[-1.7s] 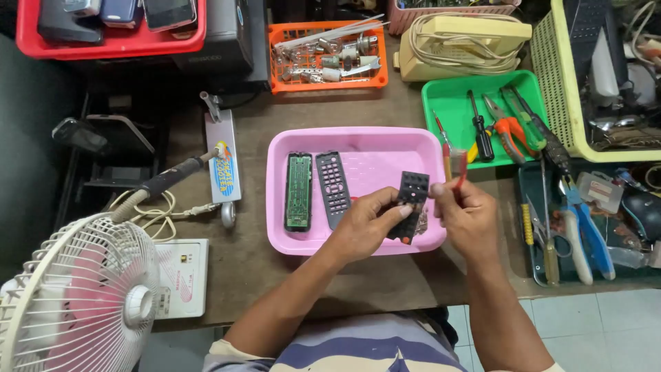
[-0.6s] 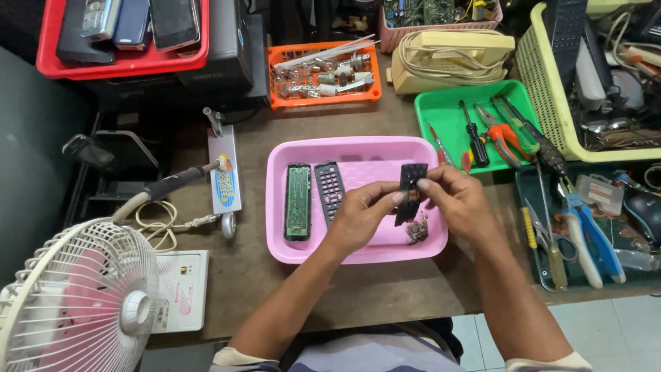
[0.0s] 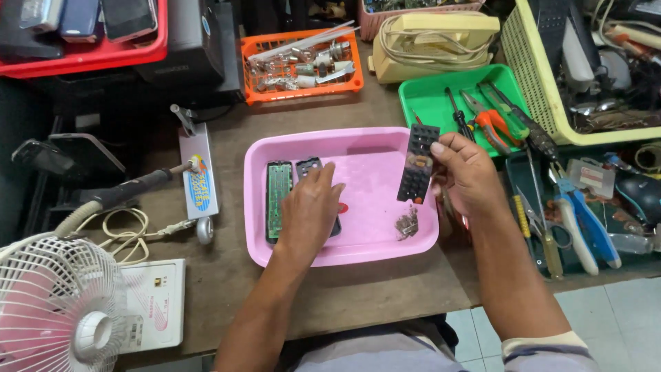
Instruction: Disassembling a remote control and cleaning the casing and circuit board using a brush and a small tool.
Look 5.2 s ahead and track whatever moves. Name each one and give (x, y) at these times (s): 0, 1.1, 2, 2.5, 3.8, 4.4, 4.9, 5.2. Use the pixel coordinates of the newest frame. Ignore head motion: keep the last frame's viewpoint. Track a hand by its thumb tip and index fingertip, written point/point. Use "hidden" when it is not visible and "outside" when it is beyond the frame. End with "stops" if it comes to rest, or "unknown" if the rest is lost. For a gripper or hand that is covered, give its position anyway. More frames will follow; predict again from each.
black rubber keypad: (418, 163) (398, 160) (357, 192) (375, 200) (379, 200) stops
gray remote front casing: (313, 181) (353, 179) (354, 200) (371, 205) (375, 204) stops
left hand: (341, 190)/(332, 168) (357, 201)/(341, 179) (348, 166)/(364, 180) (378, 191)/(384, 195) (377, 196)/(385, 199) stops
right hand: (434, 147)/(430, 149) (409, 173)/(407, 164) (376, 209)/(365, 207) (405, 170)/(402, 156) (393, 194)/(389, 175) stops

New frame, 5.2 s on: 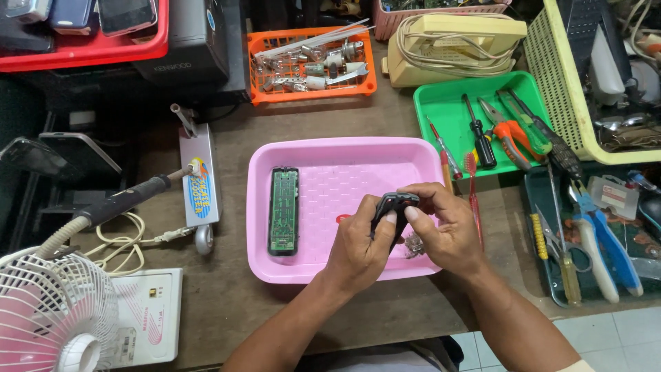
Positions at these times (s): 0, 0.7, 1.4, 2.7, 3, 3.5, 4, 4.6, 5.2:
black rubber keypad: (395, 215) (394, 210) (388, 213) (386, 212) (365, 192) (373, 192) stops
gray remote front casing: (393, 220) (392, 214) (387, 219) (384, 219) (365, 199) (373, 199) stops
left hand: (390, 214)/(395, 218) (394, 216)/(396, 221) (379, 208)/(389, 214) (376, 219)/(389, 200) (361, 199)/(368, 179) (365, 215)/(371, 184) (367, 218)/(372, 190) (370, 217)/(373, 185) (372, 223)/(372, 179)
right hand: (406, 207)/(401, 191) (404, 207)/(405, 206) (399, 207)/(398, 200) (399, 199)/(397, 186) (397, 199)/(397, 184) (386, 213)/(385, 200) (387, 214)/(385, 200) (385, 216)/(385, 198) (384, 225)/(380, 196)

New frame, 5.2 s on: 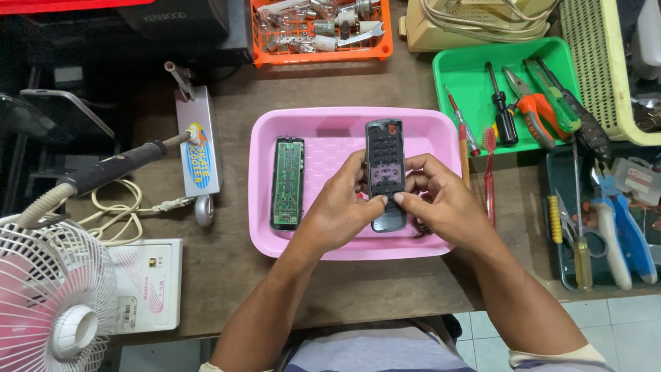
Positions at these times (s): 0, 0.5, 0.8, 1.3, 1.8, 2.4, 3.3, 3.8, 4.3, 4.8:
black rubber keypad: (385, 168) (384, 168) (384, 167) (384, 167) (384, 167) (385, 167) (395, 162) (396, 160) (395, 158) (402, 152)
gray remote front casing: (385, 175) (384, 174) (384, 173) (384, 173) (384, 173) (385, 173) (397, 167) (398, 166) (397, 165) (403, 158)
left hand: (385, 199)/(386, 152) (382, 195)/(383, 152) (386, 198)/(384, 152) (382, 207)/(382, 151) (384, 209)/(382, 151) (382, 206)/(383, 155) (361, 185)/(372, 134) (399, 191)/(405, 187) (401, 186)/(407, 188) (357, 168)/(371, 137)
right hand: (397, 202)/(393, 172) (399, 205)/(392, 173) (397, 204)/(391, 173) (397, 206)/(390, 171) (394, 209)/(391, 170) (398, 205)/(392, 173) (415, 181)/(411, 173) (419, 183)/(412, 178) (422, 181)/(412, 180) (425, 183)/(414, 181)

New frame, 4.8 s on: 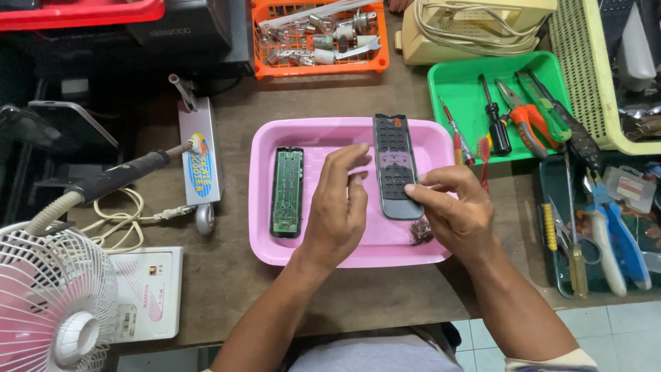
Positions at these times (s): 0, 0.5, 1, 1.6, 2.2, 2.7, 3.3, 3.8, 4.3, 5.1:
black rubber keypad: (396, 161) (385, 156) (394, 166) (395, 167) (377, 152) (390, 173) (391, 174) (389, 175) (395, 183) (388, 199)
gray remote front casing: (397, 167) (385, 161) (393, 171) (394, 172) (375, 156) (390, 176) (391, 177) (389, 178) (395, 186) (388, 202)
left hand: (352, 177)/(365, 147) (379, 187)/(370, 150) (383, 197)/(383, 158) (378, 190)/(380, 159) (381, 180)/(381, 164) (382, 179)/(391, 165) (382, 177)/(385, 176) (380, 177)/(386, 181) (386, 186)/(389, 178) (373, 175)/(377, 161)
right hand: (418, 191)/(407, 189) (426, 175)/(423, 154) (399, 195)/(398, 175) (403, 191)/(405, 175) (382, 199)/(383, 179) (411, 183)/(400, 182) (406, 185)/(397, 185) (404, 185)/(396, 186) (412, 180)/(402, 179) (407, 193)/(394, 178)

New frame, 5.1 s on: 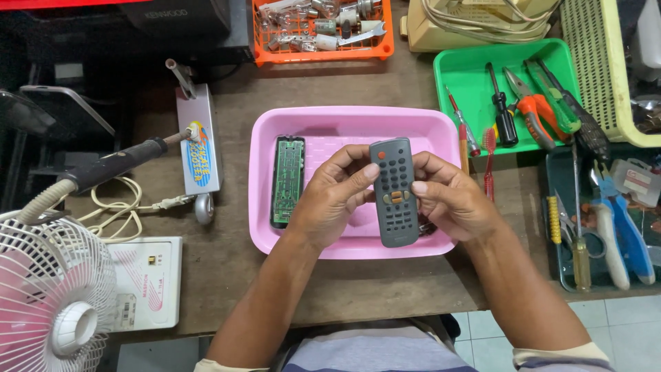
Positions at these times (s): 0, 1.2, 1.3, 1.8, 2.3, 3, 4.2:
black rubber keypad: (395, 190) (400, 205) (398, 205) (397, 199) (388, 180) (395, 166) (431, 132)
gray remote front casing: (395, 193) (400, 207) (398, 207) (397, 201) (388, 183) (395, 168) (432, 136)
left hand: (380, 164)/(384, 150) (387, 176)/(394, 164) (385, 174)/(392, 163) (383, 168)/(390, 156) (371, 155)/(376, 141) (384, 175)/(390, 153) (421, 136)/(420, 110)
right hand: (413, 184)/(400, 168) (426, 195)/(413, 173) (424, 193)/(412, 170) (422, 184)/(406, 166) (410, 178)/(391, 170) (416, 164)/(399, 151) (448, 151)/(449, 132)

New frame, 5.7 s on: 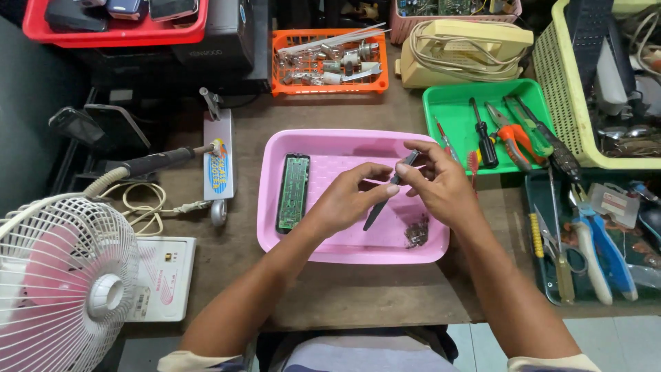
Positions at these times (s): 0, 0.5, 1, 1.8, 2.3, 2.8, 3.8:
black rubber keypad: (393, 188) (453, 103) (364, 123) (290, 153) (287, 155) (289, 142) (289, 142)
gray remote front casing: (390, 191) (450, 107) (362, 126) (290, 156) (286, 158) (289, 147) (289, 147)
remote back casing with green circuit board: (292, 193) (296, 178) (299, 177) (276, 201) (284, 205) (311, 183) (384, 188)
left hand: (398, 186)/(394, 169) (316, 196)/(301, 168) (302, 189)/(301, 154) (292, 211)/(265, 176) (298, 216)/(273, 180) (325, 194)/(302, 157) (374, 191)/(385, 176)
right hand: (400, 169)/(407, 143) (457, 80)/(477, 61) (354, 100)/(371, 89) (268, 125)/(293, 108) (267, 125)/(298, 114) (330, 123)/(329, 125) (423, 151)/(418, 143)

